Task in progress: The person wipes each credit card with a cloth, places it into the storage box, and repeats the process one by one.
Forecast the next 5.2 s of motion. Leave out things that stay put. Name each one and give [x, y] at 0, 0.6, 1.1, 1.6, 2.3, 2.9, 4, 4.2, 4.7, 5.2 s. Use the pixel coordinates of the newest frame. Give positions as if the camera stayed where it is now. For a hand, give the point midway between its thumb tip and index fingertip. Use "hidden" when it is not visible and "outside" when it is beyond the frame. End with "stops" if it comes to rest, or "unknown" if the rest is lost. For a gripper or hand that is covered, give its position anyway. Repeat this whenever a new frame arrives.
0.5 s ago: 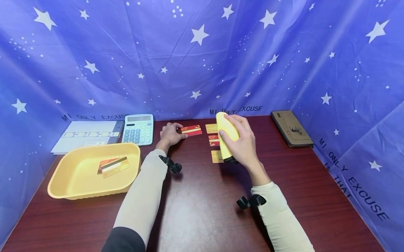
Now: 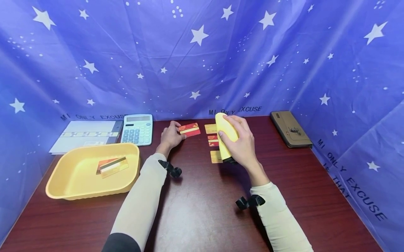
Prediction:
folded yellow cloth: [226, 137] [224, 137] [221, 137] [217, 139] [214, 140] [211, 143] [208, 145] [211, 143] [218, 139] [222, 137]
red credit card: [189, 130] [195, 125] [194, 127] [194, 127] [197, 130] [195, 132] [194, 135] [195, 134] [196, 130] [192, 129]
left hand: [186, 131] [189, 125] [185, 126] [185, 127] [191, 129] [194, 130] [195, 132] [194, 132] [188, 128] [183, 129]
right hand: [225, 125] [223, 127] [219, 128] [216, 129] [213, 130] [208, 133] [204, 133] [207, 132] [216, 127] [222, 125]

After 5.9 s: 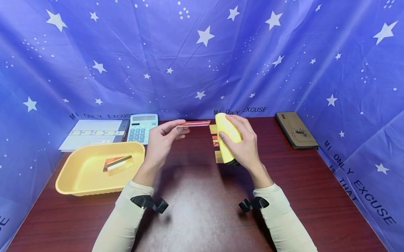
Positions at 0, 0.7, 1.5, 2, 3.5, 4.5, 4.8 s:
folded yellow cloth: [227, 137] [226, 138] [223, 139] [221, 141] [210, 148] [233, 134] [233, 135]
red credit card: [194, 124] [193, 126] [198, 129] [199, 130] [196, 141] [195, 130] [172, 131]
left hand: [186, 124] [184, 123] [188, 125] [191, 127] [199, 131] [183, 125] [159, 126]
right hand: [226, 125] [225, 126] [222, 127] [219, 129] [207, 137] [232, 122] [232, 122]

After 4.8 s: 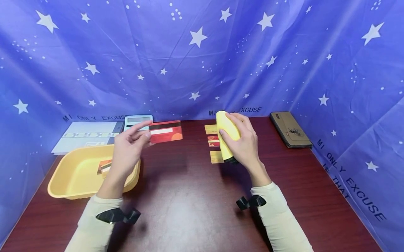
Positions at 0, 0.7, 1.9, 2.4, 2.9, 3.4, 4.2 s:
folded yellow cloth: [227, 135] [226, 136] [225, 137] [231, 135] [237, 132] [245, 130] [244, 131]
red credit card: [165, 132] [118, 146] [112, 159] [116, 168] stops
left hand: [153, 127] [105, 142] [100, 153] [120, 151] [189, 155] [214, 156] [216, 157]
right hand: [226, 122] [225, 124] [224, 126] [230, 123] [237, 120] [246, 117] [245, 118]

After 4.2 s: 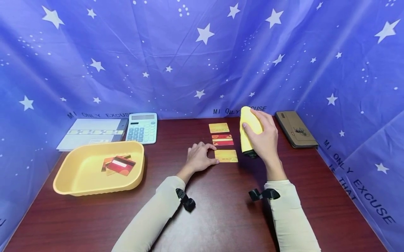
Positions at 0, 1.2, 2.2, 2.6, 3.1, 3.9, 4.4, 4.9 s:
folded yellow cloth: [250, 130] [249, 131] [223, 140] [219, 142] [214, 146] [215, 145] [227, 137] [228, 137]
gold credit card: [226, 156] [210, 144] [196, 130] [196, 130] [197, 135] [198, 137] [201, 132] [199, 130]
left hand: [221, 156] [205, 144] [190, 129] [191, 129] [197, 132] [196, 134] [190, 127] [190, 129]
right hand: [251, 117] [250, 118] [221, 129] [217, 131] [210, 135] [211, 134] [226, 125] unknown

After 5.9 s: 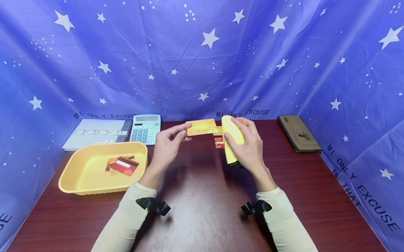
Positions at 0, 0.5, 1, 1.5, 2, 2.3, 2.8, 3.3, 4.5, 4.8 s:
folded yellow cloth: [232, 139] [231, 140] [231, 140] [230, 140] [224, 143] [222, 144] [214, 149] [211, 151] [227, 140] [231, 138]
gold credit card: [201, 127] [202, 131] [201, 130] [200, 130] [202, 132] [202, 133] [199, 136] [197, 141] [205, 133] [203, 132]
left hand: [191, 128] [192, 129] [190, 129] [189, 127] [193, 129] [196, 130] [200, 132] [201, 133] [197, 131] [192, 128]

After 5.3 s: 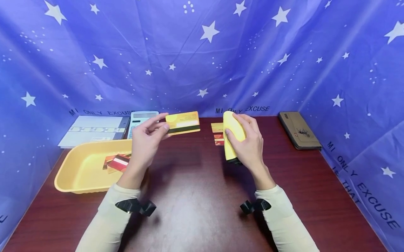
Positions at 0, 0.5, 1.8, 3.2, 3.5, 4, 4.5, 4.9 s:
folded yellow cloth: [233, 135] [232, 136] [234, 136] [252, 130] stops
gold credit card: [183, 123] [147, 129] [116, 157] [118, 162] stops
red credit card: [219, 139] [219, 139] [219, 139] [219, 139] [219, 139] [227, 138] [226, 139] [220, 137]
left hand: [170, 119] [133, 126] [104, 151] [212, 140] [218, 136] [222, 139] [220, 141] [217, 138]
right hand: [233, 123] [232, 123] [235, 124] [255, 117] [253, 117] stops

